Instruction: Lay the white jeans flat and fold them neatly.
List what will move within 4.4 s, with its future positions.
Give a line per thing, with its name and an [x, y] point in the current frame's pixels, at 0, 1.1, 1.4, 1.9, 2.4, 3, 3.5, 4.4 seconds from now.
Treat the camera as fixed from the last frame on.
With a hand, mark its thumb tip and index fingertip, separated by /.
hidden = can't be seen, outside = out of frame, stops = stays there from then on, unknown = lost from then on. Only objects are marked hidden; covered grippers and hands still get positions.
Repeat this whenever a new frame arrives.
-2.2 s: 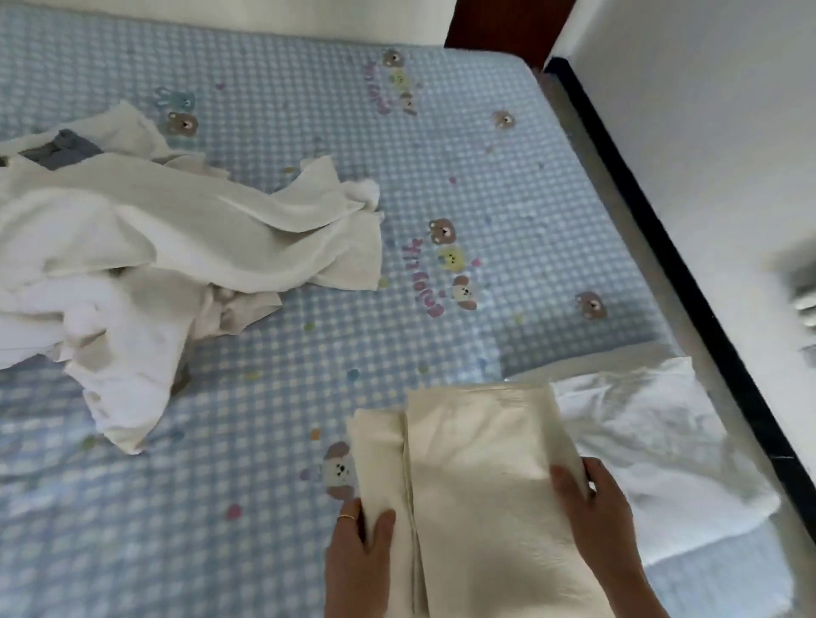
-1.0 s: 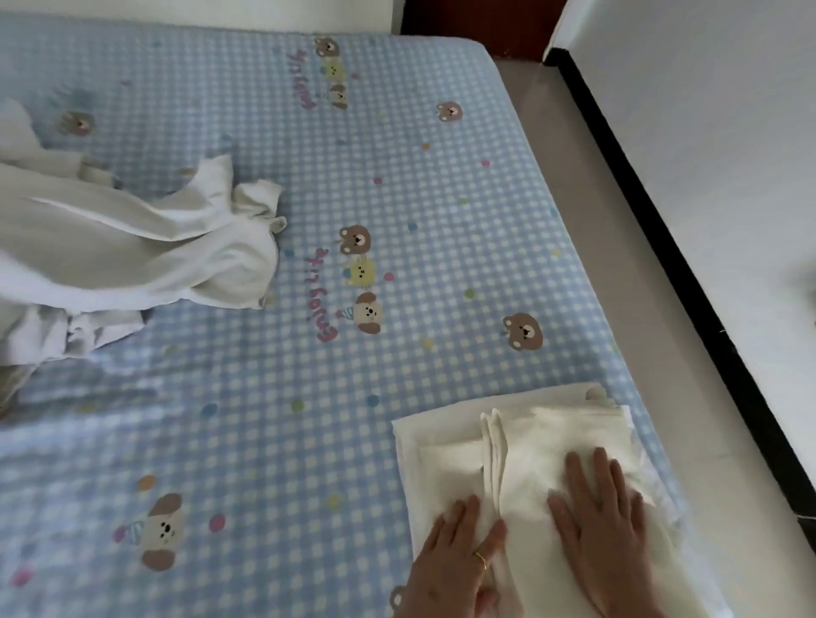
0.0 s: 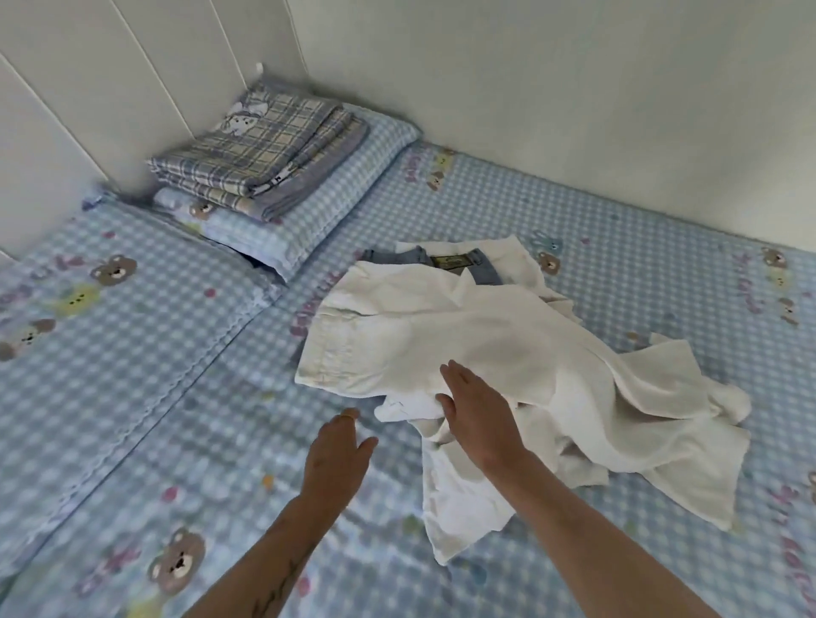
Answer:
white jeans: [523, 357] [499, 516] outside hidden hidden hidden hidden hidden
left hand: [373, 432]/[356, 405] [287, 612]/[311, 584] unknown
right hand: [442, 391]/[444, 362] outside outside unknown

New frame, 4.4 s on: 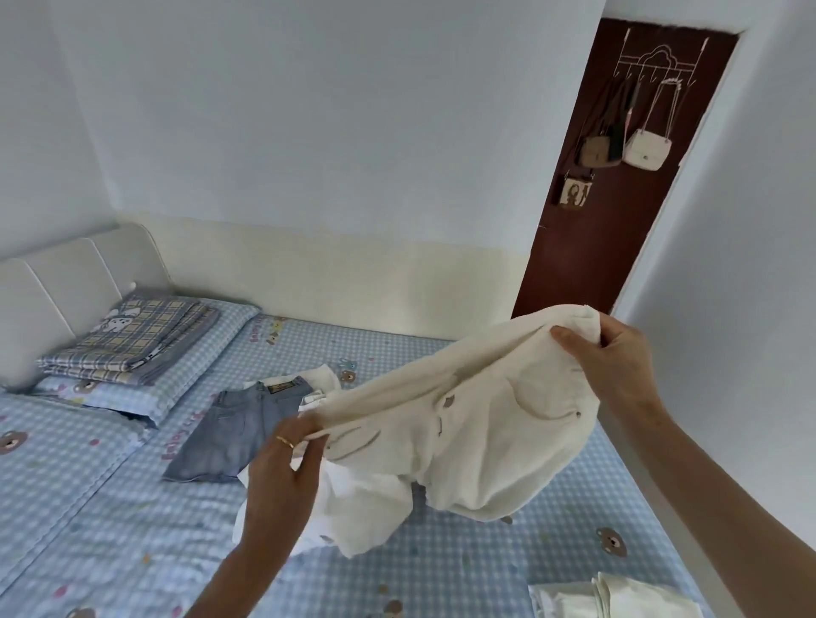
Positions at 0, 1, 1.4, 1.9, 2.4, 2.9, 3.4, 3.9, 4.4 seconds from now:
white jeans: [472, 420] [435, 447] [437, 504] [432, 470] [440, 589] [380, 543] [386, 543] [332, 537] [258, 537]
left hand: [322, 434]/[329, 421] [405, 324]/[396, 305] [442, 391]/[441, 385] [304, 358]/[306, 351] [280, 411]/[294, 407] [370, 416]/[378, 417] [344, 461]/[331, 440] [292, 466]/[299, 438] [117, 422]/[119, 377]
right hand: [555, 326]/[560, 331] [478, 347]/[491, 384] [460, 392]/[461, 429] [565, 392]/[578, 430] [513, 521]/[500, 529] [371, 446]/[386, 428] [367, 439]/[377, 408] [358, 508]/[374, 504] [416, 526]/[421, 527]

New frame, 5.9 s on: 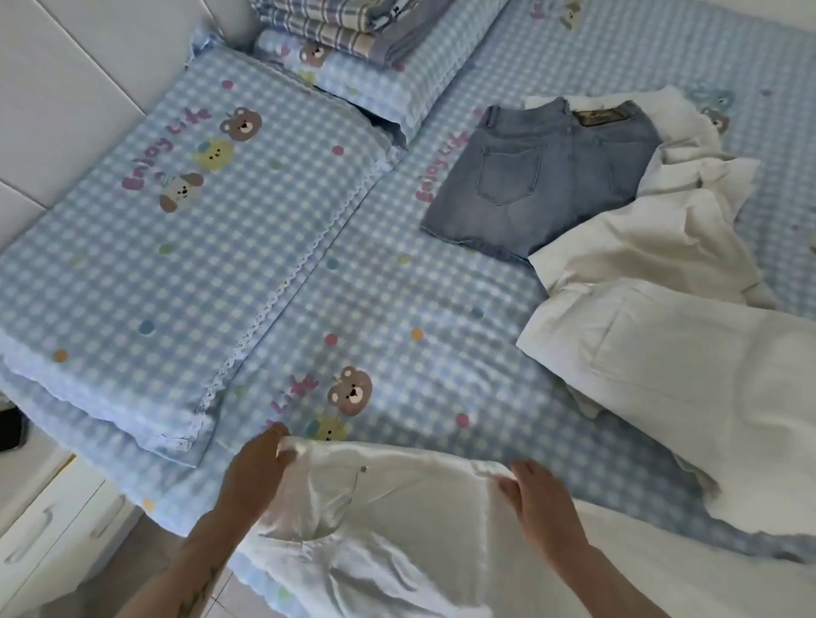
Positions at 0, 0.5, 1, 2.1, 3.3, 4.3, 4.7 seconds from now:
white jeans: [465, 542] [540, 595] [540, 595] outside outside outside outside
left hand: [288, 452]/[284, 437] outside outside outside outside outside outside
right hand: [499, 477]/[504, 469] outside outside outside outside outside outside

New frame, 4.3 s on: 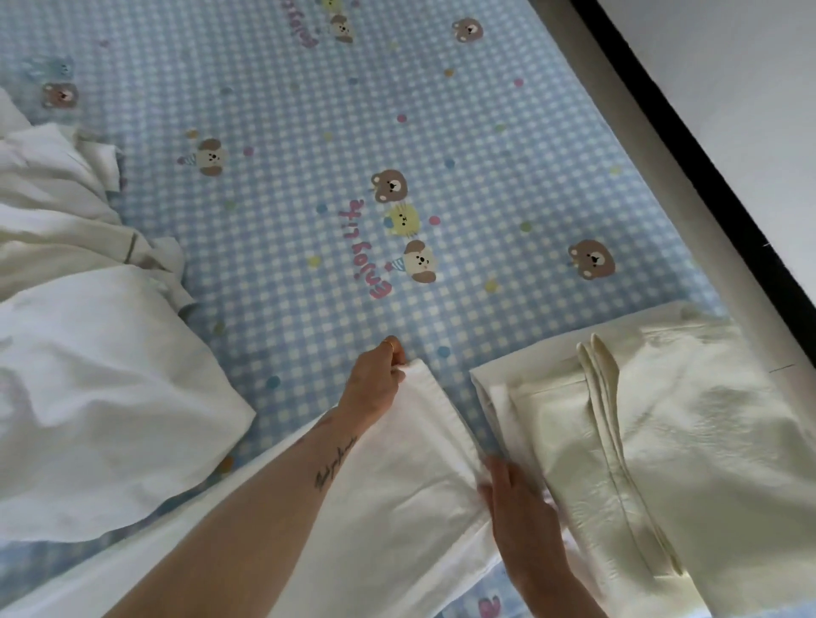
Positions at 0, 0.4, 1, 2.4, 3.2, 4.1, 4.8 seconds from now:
white jeans: [357, 522] [244, 587] outside outside outside [242, 614] [351, 534]
left hand: [397, 370]/[401, 364] [220, 616]/[241, 569] outside outside outside outside/[130, 614] [405, 387]/[431, 361]
right hand: [478, 518]/[489, 472] [495, 473]/[507, 476] outside outside outside outside/[302, 587] [484, 529]/[492, 470]

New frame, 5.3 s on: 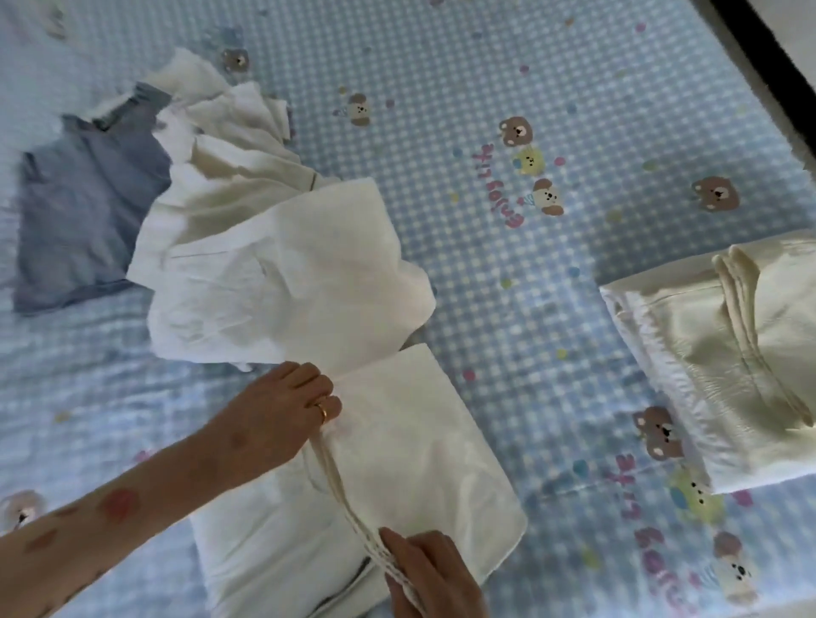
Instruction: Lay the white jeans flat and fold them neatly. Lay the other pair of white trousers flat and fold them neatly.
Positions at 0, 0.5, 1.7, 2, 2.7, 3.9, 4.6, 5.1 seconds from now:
white jeans: [370, 491] [285, 531] outside outside [794, 309] stops
white trousers with patch pockets: [293, 280] [293, 280] [293, 280] [293, 280] [293, 280] [309, 288] [169, 367] [183, 546]
left hand: [302, 410]/[313, 417] [175, 546]/[169, 497] [706, 391]/[642, 383] [747, 357]/[718, 363] [752, 444]/[715, 400] [114, 394]/[115, 381] outside/[14, 473] outside
right hand: [404, 539]/[388, 542] [292, 536]/[298, 495] outside outside outside [146, 285]/[168, 269] [3, 573]/[36, 494] unknown

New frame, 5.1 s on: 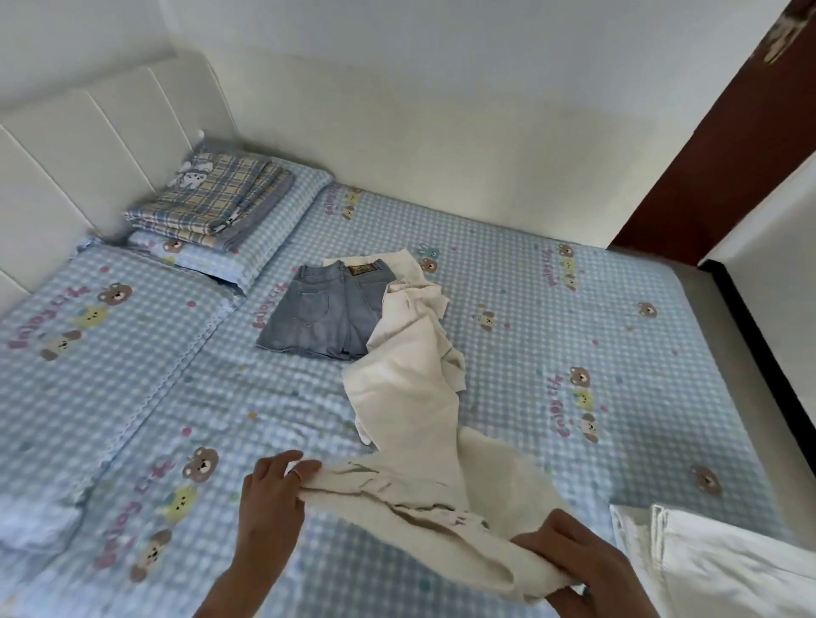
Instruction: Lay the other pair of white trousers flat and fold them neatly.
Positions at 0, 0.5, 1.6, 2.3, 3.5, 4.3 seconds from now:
white trousers with patch pockets: [427, 497] [439, 561] [379, 532] [387, 549] [263, 464] [395, 450]
left hand: [282, 521]/[314, 472] [444, 476]/[467, 482] [290, 439]/[301, 417] [256, 474]/[242, 479] [159, 454]/[138, 444] [356, 436]/[357, 433]
right hand: [519, 555]/[495, 548] [494, 568]/[489, 559] [449, 513]/[468, 528] [458, 478]/[484, 498] [264, 433]/[272, 431] [483, 429]/[493, 425]

